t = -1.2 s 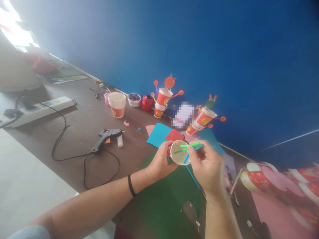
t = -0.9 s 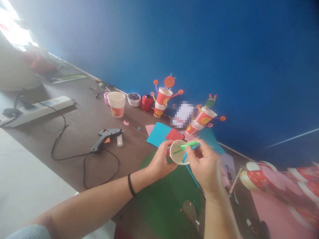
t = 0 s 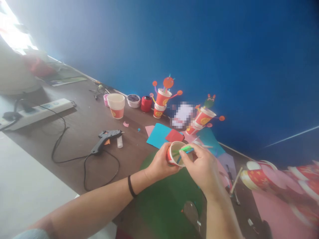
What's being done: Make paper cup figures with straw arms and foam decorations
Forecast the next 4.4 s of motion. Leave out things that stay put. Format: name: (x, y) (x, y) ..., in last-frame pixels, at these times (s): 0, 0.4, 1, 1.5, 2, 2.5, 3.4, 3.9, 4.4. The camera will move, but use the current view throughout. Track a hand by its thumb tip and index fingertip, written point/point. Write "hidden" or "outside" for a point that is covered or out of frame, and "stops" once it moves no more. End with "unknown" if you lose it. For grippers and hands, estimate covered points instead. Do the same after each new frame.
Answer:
red and white paper cup: (176, 154) (175, 154) (178, 159) (180, 161) (179, 161) (180, 162) (179, 161) stops
green and blue straw bundle: (186, 151) (184, 148) (185, 149) (189, 151) (191, 155) (194, 152) (194, 152) (192, 151) (193, 149)
right hand: (183, 151)/(184, 152) (182, 150)/(185, 146) (182, 152)/(181, 154) (190, 155)/(186, 161) (187, 163)/(183, 165) (190, 159)/(189, 165) (187, 158)/(190, 167) (186, 158)/(187, 165) (185, 157)/(185, 162)

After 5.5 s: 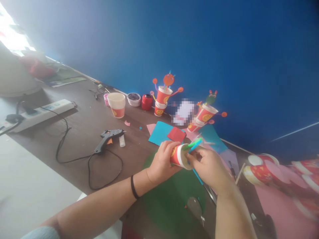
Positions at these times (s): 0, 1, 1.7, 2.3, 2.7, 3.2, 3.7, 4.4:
green and blue straw bundle: (194, 145) (194, 148) (192, 149) (191, 149) (191, 149) (188, 148) (186, 148) (188, 150)
right hand: (187, 153)/(188, 158) (188, 157)/(190, 163) (184, 157)/(188, 165) (183, 156)/(185, 163) (182, 155)/(185, 163) (181, 155)/(183, 161) (180, 156)/(184, 163) (185, 157)/(185, 160)

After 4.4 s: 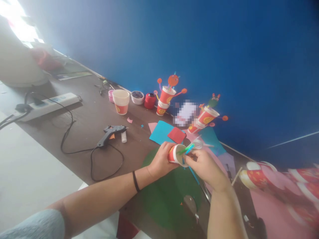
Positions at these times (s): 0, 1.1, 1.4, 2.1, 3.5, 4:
red and white paper cup: (177, 155) (177, 153) (178, 154) (181, 158) (181, 170) (182, 171)
green and blue straw bundle: (188, 149) (187, 145) (188, 146) (185, 150) (187, 157) (187, 158)
left hand: (183, 164)/(180, 148) (186, 166)/(180, 146) (184, 165)/(180, 147) (185, 167)/(182, 145) (184, 158)/(184, 157) (184, 160)/(184, 158)
right hand: (184, 156)/(184, 159) (184, 148)/(184, 148) (185, 148)/(184, 145) (184, 150)/(180, 147) (189, 160)/(190, 159) (190, 161)/(190, 162)

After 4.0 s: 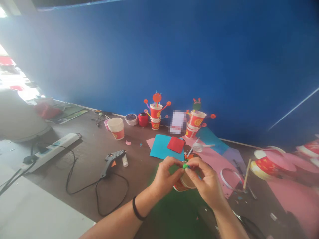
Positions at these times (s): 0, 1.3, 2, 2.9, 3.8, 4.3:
red and white paper cup: (184, 181) (180, 186) (181, 190) (183, 185) (181, 177) (183, 183)
left hand: (184, 169)/(184, 167) (185, 169)/(185, 169) (185, 170)/(186, 171) (185, 169)/(182, 168) (180, 163)/(178, 164) (181, 166)/(180, 166)
right hand: (188, 169)/(189, 169) (188, 170)/(186, 166) (189, 171)/(189, 173) (191, 172)/(187, 161) (190, 174)/(191, 178) (191, 176)/(183, 173)

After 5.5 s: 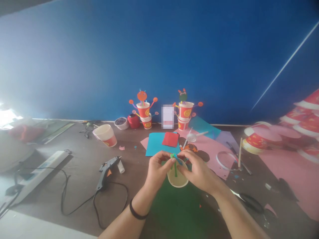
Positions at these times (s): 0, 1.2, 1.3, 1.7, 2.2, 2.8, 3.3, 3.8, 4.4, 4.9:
red and white paper cup: (178, 175) (189, 176) (186, 170) (181, 168) (180, 171) (179, 176) (179, 178) (183, 177) (182, 170) (177, 175)
green and blue straw bundle: (175, 161) (196, 158) (194, 156) (190, 158) (189, 163) (187, 168) (185, 171) (181, 171) (182, 159) (179, 160)
left hand: (174, 159)/(173, 158) (196, 197)/(190, 158) (194, 190)/(189, 160) (187, 181)/(187, 161) (184, 185)/(188, 165) (180, 193)/(188, 169) (177, 196)/(187, 172) (185, 195)/(190, 172) (179, 179)/(185, 153) (178, 162)/(179, 158)
right hand: (180, 164)/(177, 158) (187, 151)/(185, 156) (187, 152)/(186, 155) (186, 156)/(184, 157) (185, 160)/(184, 161) (186, 169)/(186, 170) (183, 170)/(184, 171) (181, 168)/(183, 172) (186, 157)/(185, 155) (182, 162)/(182, 159)

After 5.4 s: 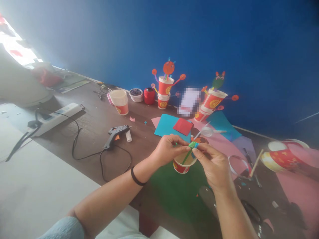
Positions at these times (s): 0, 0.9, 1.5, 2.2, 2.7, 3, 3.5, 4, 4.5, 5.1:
red and white paper cup: (183, 161) (185, 162) (188, 161) (191, 158) (190, 153) (191, 153) (193, 154) (195, 155) (193, 158) (194, 161)
green and blue straw bundle: (191, 147) (192, 148) (194, 149) (201, 148) (201, 149) (202, 150) (202, 149) (202, 149) (201, 147) (203, 146)
left hand: (192, 148)/(189, 148) (192, 147)/(190, 147) (191, 150)/(192, 147) (183, 151)/(192, 145) (197, 167)/(197, 146) (198, 169)/(198, 147) (198, 173)/(198, 144) (199, 174)/(199, 142) (198, 152)/(198, 146) (199, 149)/(203, 150)
right hand: (194, 149)/(193, 147) (194, 149)/(193, 145) (196, 148)/(195, 147) (201, 148)/(202, 146) (202, 148)/(204, 148) (202, 148)/(203, 148) (199, 149)/(200, 149) (197, 150)/(197, 147) (201, 149)/(202, 140) (203, 147)/(199, 141)

